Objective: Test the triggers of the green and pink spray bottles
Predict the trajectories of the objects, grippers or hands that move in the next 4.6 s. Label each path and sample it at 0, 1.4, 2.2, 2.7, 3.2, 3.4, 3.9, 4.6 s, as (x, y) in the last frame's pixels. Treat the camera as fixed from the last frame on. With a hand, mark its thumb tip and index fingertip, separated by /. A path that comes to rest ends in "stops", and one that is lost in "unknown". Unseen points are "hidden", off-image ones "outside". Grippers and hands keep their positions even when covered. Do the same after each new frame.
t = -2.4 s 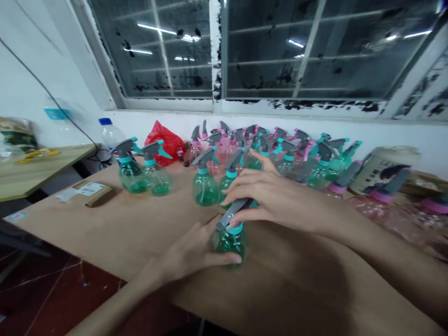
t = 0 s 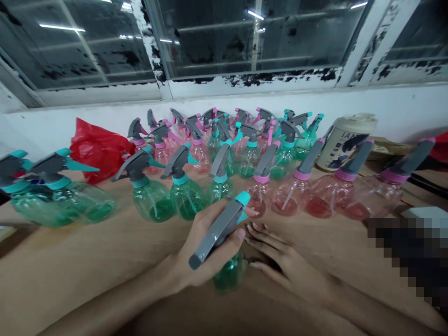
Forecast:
left hand: (241, 228)/(240, 232) (244, 223)/(246, 223) (246, 228)/(251, 218) (243, 221)/(244, 225) (245, 224)/(247, 215) (245, 225)/(247, 215) (244, 223)/(249, 210) (239, 221)/(239, 222)

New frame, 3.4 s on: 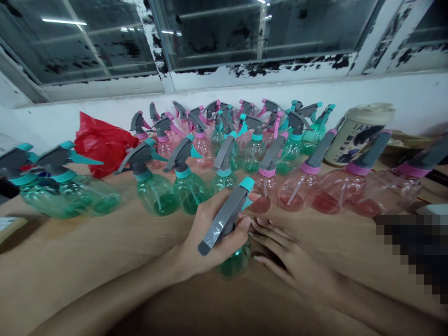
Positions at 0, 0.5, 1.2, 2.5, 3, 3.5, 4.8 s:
green spray bottle: (232, 245) (232, 246) (229, 246) (229, 247) (230, 247) (231, 251) (112, 213)
left hand: (249, 219)/(252, 209) (248, 218)/(254, 204) (244, 215)/(244, 216) (245, 216)/(245, 216) (248, 221)/(255, 199) (254, 232)/(247, 213) (107, 213)/(101, 204)
right hand: (260, 258)/(249, 237) (259, 259)/(249, 237) (260, 258)/(249, 235) (260, 258)/(249, 236) (260, 258)/(248, 236) (259, 257)/(247, 236) (171, 235)/(174, 222)

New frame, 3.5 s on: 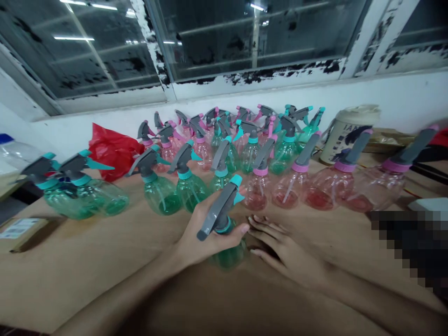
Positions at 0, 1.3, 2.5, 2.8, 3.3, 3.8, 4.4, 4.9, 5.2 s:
green spray bottle: (227, 242) (123, 213) (128, 194) stops
green spray bottle: (160, 190) (160, 190) (158, 201) (153, 220) (196, 254) (229, 244) (238, 235) stops
left hand: (246, 224)/(240, 208) (119, 212)/(113, 205) (76, 236)/(77, 225) (109, 237)/(112, 218) (213, 230)/(214, 205) (241, 217)/(248, 206) (248, 208)/(258, 198) (246, 212)/(258, 201) (244, 211)/(253, 209)
right hand: (256, 251)/(245, 232) (175, 230)/(177, 219) (146, 199)/(158, 176) (141, 226)/(157, 201) (192, 264)/(199, 235) (263, 265)/(256, 228) (264, 253)/(252, 231) stops

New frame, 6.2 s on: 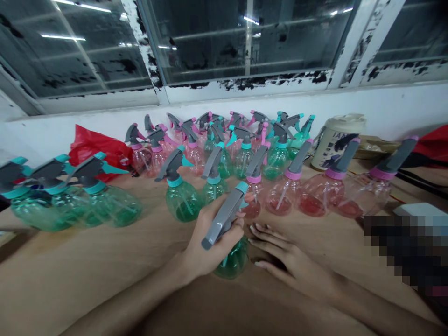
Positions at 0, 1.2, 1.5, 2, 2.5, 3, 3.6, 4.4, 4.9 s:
left hand: (239, 221)/(244, 216) (243, 219)/(249, 210) (242, 219)/(249, 210) (240, 222)/(247, 220) (242, 222)/(253, 212) (241, 222)/(254, 208) (238, 221)/(249, 215) (240, 221)/(251, 210) (239, 220)/(239, 223)

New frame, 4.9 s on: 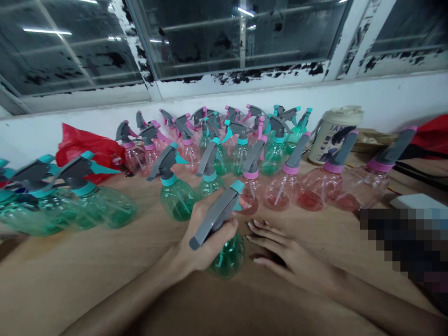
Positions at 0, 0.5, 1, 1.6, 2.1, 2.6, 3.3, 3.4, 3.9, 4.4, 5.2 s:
green spray bottle: (225, 249) (208, 257) (192, 265) (131, 238) (144, 208) (141, 206) (140, 202) stops
green spray bottle: (176, 195) (176, 195) (176, 195) (178, 200) (182, 199) (180, 211) (204, 281) (208, 278) (216, 264) (223, 251) (223, 251)
right hand: (259, 263)/(246, 239) (259, 263)/(247, 240) (247, 252)/(240, 238) (172, 205)/(179, 184) (158, 199)/(181, 177) (156, 214)/(184, 194) (170, 323)/(199, 252) (218, 304)/(221, 244) (262, 264)/(251, 235) (262, 257)/(251, 236) (263, 257)/(251, 235)

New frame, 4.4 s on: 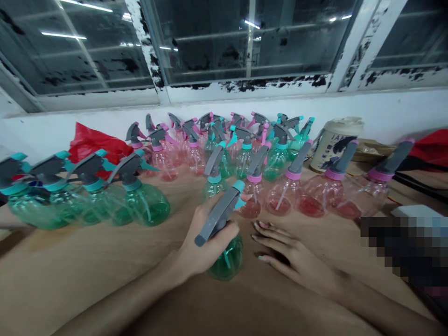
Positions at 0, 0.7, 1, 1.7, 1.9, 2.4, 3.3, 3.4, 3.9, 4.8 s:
left hand: (234, 221)/(243, 214) (236, 221)/(244, 215) (237, 221)/(243, 215) (234, 219)/(230, 225) (235, 222)/(236, 222) (234, 220)/(234, 221) (234, 220)/(230, 222) (234, 220)/(234, 220) (235, 220)/(236, 218) (234, 220)/(233, 221)

